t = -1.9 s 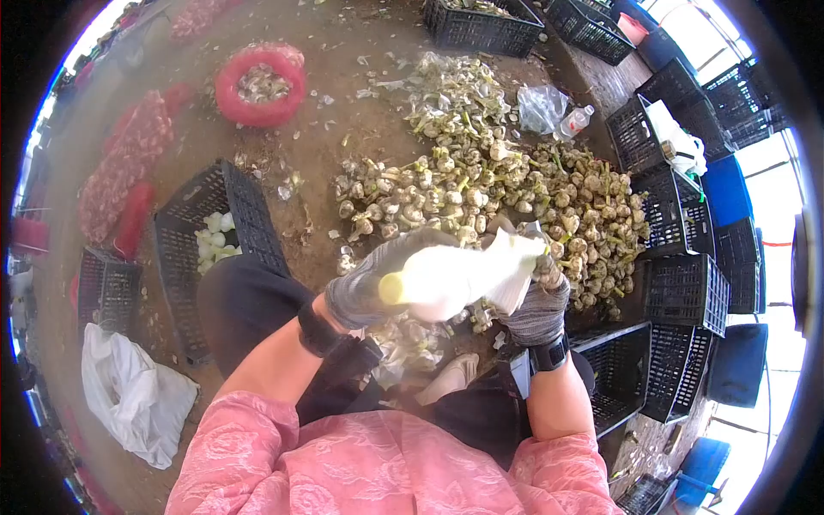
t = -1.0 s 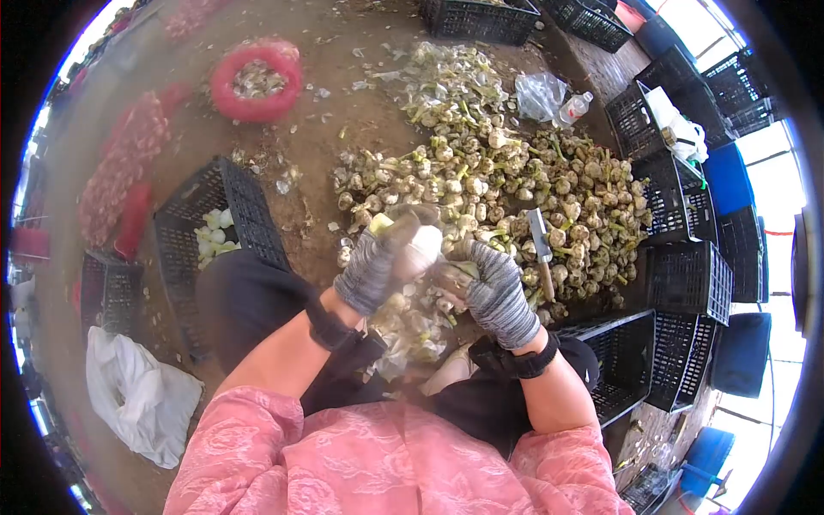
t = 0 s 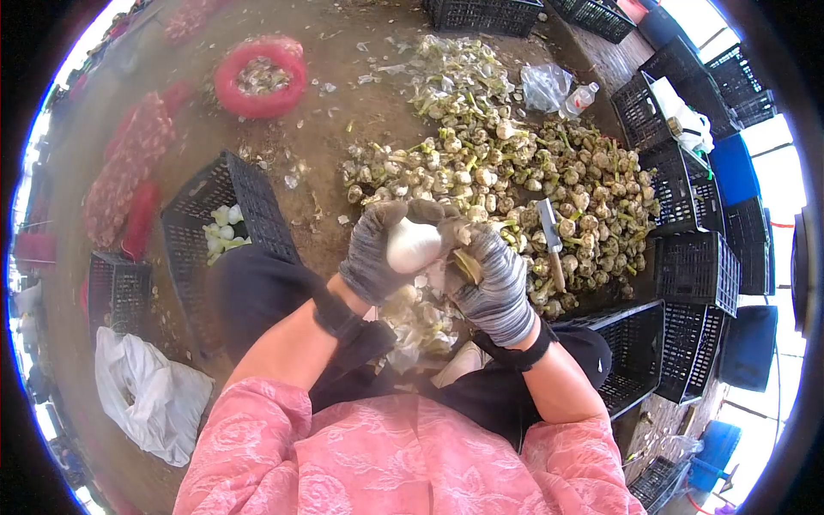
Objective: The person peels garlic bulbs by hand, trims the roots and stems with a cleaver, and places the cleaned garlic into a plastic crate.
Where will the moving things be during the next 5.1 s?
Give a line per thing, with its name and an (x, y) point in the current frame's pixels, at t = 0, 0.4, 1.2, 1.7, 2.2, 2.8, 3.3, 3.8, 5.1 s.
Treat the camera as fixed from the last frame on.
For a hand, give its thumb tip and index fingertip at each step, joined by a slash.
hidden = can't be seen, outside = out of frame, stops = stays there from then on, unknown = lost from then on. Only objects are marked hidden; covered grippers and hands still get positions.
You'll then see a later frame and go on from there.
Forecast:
white garlic bulb with short stem: (412, 245) (404, 241) (412, 243) (409, 242) (187, 187) hidden hidden hidden hidden
left hand: (422, 226)/(444, 215) (380, 203)/(421, 202) (391, 203)/(416, 208) (389, 206)/(414, 212) (159, 195)/(182, 161) (362, 169)/(378, 167) (388, 183)/(406, 184) (498, 255)/(477, 188) (466, 245)/(480, 204)
right hand: (445, 272)/(448, 243) (429, 290)/(428, 273) (439, 280)/(435, 259) (426, 269)/(442, 255) (402, 343)/(400, 311) (474, 256)/(472, 246) (468, 248)/(475, 237) (497, 230)/(498, 199) (508, 243)/(503, 228)

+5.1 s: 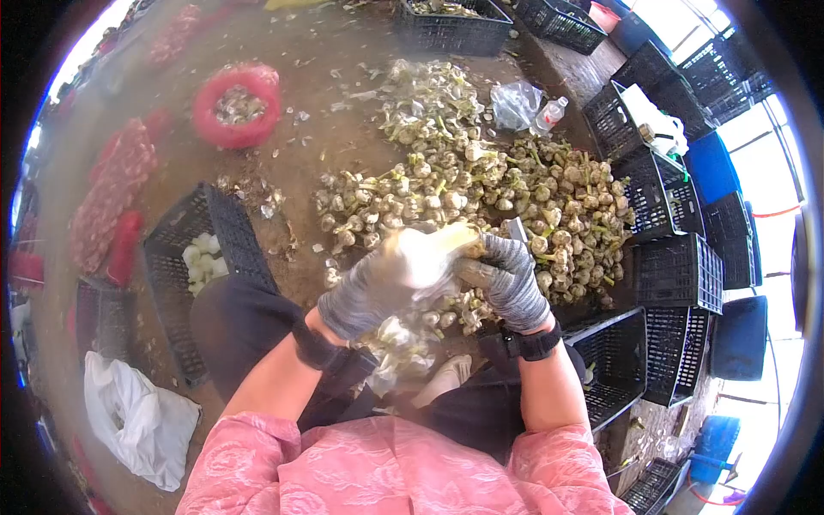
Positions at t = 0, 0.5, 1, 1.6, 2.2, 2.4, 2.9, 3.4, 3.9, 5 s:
garlic bulb with tan stem: (420, 256) (394, 248) (369, 244) (406, 267) (418, 269) (390, 259) (396, 268) (414, 261) (414, 261) (210, 227)
cleaver with wooden handle: (516, 230) (516, 230) (516, 230) (516, 230) (516, 230) (516, 230) (516, 230) (518, 241) (413, 253) (541, 246)
left hand: (412, 277)/(433, 233) (409, 266)/(402, 216) (376, 273)/(373, 200) (412, 286)/(410, 236) (410, 297)/(420, 238) (358, 230)/(407, 229) (410, 259)/(408, 244) (428, 269)/(420, 244) (426, 266)/(426, 256) (187, 221)/(212, 207)
right hand: (461, 270)/(456, 256) (446, 280)/(444, 265) (465, 265)/(456, 255) (437, 275)/(443, 254) (460, 252)/(449, 247) (444, 266)/(439, 254) (510, 274)/(516, 274) (512, 273)/(521, 268) (435, 316)/(448, 292) (532, 278)/(544, 276)

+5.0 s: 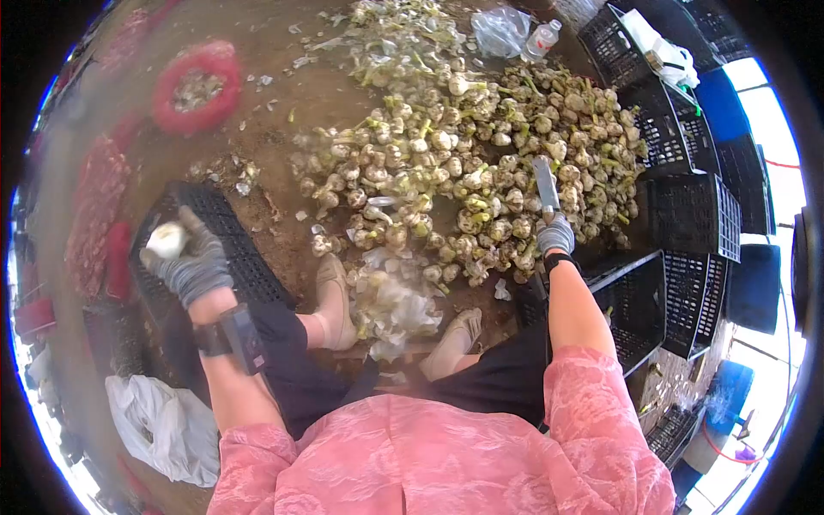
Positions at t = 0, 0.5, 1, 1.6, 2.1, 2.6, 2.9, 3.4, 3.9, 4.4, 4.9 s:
garlic bulb with long green stem: hidden hidden (405, 255) (387, 251) (373, 258) (371, 243) (356, 250) (374, 246) (375, 264) (361, 252) (375, 254)
cleaver with wooden handle: (547, 189) (515, 199) stops
left hand: (141, 243)/(164, 217) (303, 183)/(307, 172) (433, 299)/(406, 226) (394, 275)/(391, 215) (349, 260)/(376, 212) (365, 281)/(355, 194) (352, 277)/(348, 204) (371, 296)/(373, 199) (341, 292)/(376, 213) (316, 260)/(363, 206) (405, 311)/(374, 212)
right hand: (540, 222)/(553, 218) (475, 216)/(475, 201) (408, 253)/(417, 222) (436, 238)/(426, 218) (433, 257)/(420, 236) (444, 273)/(456, 251) (431, 260)/(428, 236) (425, 261)/(426, 236) (458, 210)/(461, 204) (418, 277)/(428, 227) (389, 277)/(404, 232)

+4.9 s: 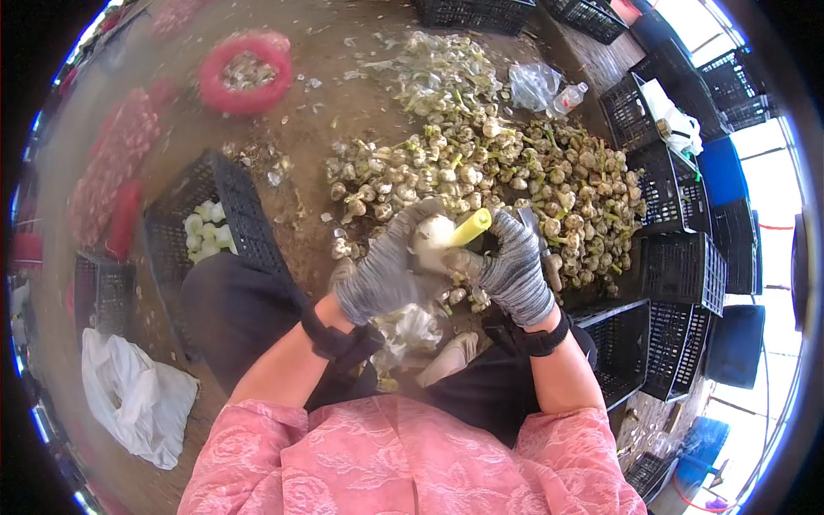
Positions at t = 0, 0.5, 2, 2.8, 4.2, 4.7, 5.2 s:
garlic bulb with long green stem: (436, 241) (430, 237) (418, 230) (420, 263) (422, 233) (432, 254) (428, 249)
left hand: (453, 293)/(440, 208) (448, 282)/(437, 205) (405, 239)/(419, 192) (371, 270)/(426, 210) (437, 253)/(427, 213) (440, 279)/(440, 234) (437, 279)/(437, 228)
right hand: (448, 260)/(463, 228) (456, 252)/(461, 225) (475, 248)/(451, 228) (495, 229)/(485, 220) (462, 248)/(464, 226) (466, 242)/(468, 230) (455, 252)/(461, 238)

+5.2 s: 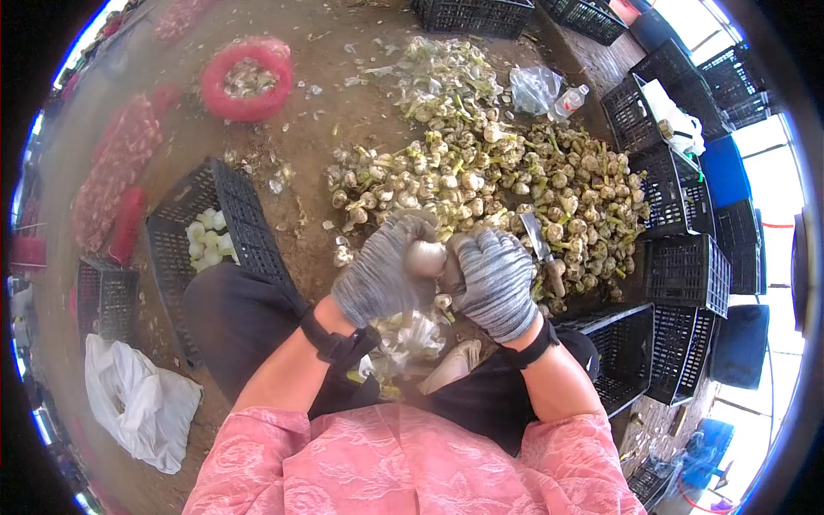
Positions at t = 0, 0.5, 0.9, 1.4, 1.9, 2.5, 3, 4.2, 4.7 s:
garlic bulb with long green stem: (426, 259) (429, 238) (430, 247) (440, 238) (478, 222) (418, 232) (412, 242) (332, 306) (357, 291)
left hand: (436, 289)/(436, 238) (430, 244)/(430, 212) (417, 247)/(424, 216) (408, 238)/(418, 226) (415, 285)/(414, 275) (413, 220)/(424, 210) (389, 224)/(422, 208) (291, 272)/(323, 264) (358, 285)/(378, 258)
right hand: (454, 262)/(460, 248) (439, 276)/(452, 211) (442, 269)/(444, 215) (452, 252)/(465, 206) (510, 220)/(478, 207) (431, 267)/(456, 219) (465, 239)/(453, 232) (380, 325)/(377, 305) (365, 373)/(394, 335)

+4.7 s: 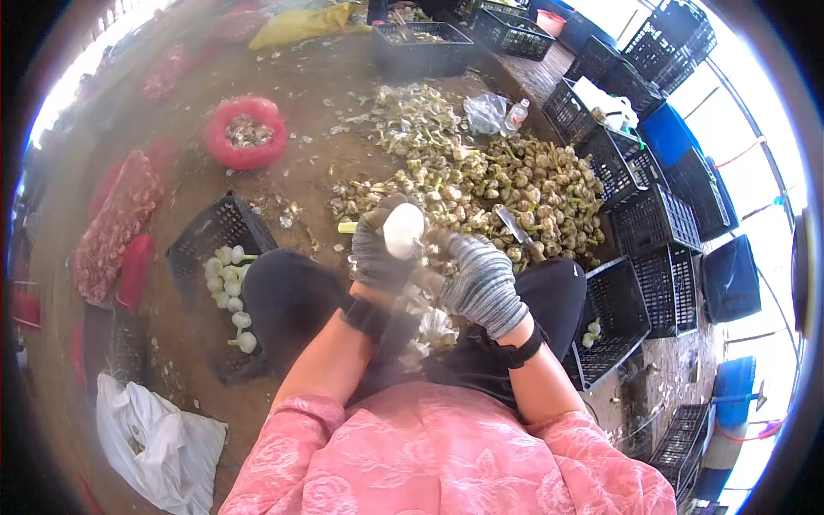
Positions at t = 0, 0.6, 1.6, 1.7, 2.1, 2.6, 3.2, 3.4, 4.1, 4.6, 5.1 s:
garlic bulb with long green stem: (403, 230) (462, 265) (432, 248) (431, 227) (436, 221) (442, 224) (440, 229) (438, 234) (444, 241) (446, 248) (443, 238)
cleaver with wooden handle: (516, 229) (516, 229) (498, 233) (487, 223) (503, 214) (449, 250) (455, 249) (460, 245) (469, 256) (466, 267) (467, 243)
left hand: (406, 221)/(414, 207) (470, 263)/(473, 245) (430, 250)/(423, 234) (437, 227)/(428, 215) (447, 238)/(433, 203) (450, 232)/(440, 208) (447, 232)/(446, 220) (455, 255)/(450, 223) (464, 266)/(464, 235) (458, 258)/(459, 243) (467, 268)/(469, 241)
right hand: (425, 268)/(438, 240) (485, 249)/(479, 238) (515, 250)/(522, 248) (502, 245)/(508, 233) (498, 224)/(497, 208) (474, 232)/(470, 217) (475, 226)/(472, 213) (478, 223)/(476, 212) (477, 232)/(475, 219) (478, 236)/(474, 226) (480, 225)/(478, 213)

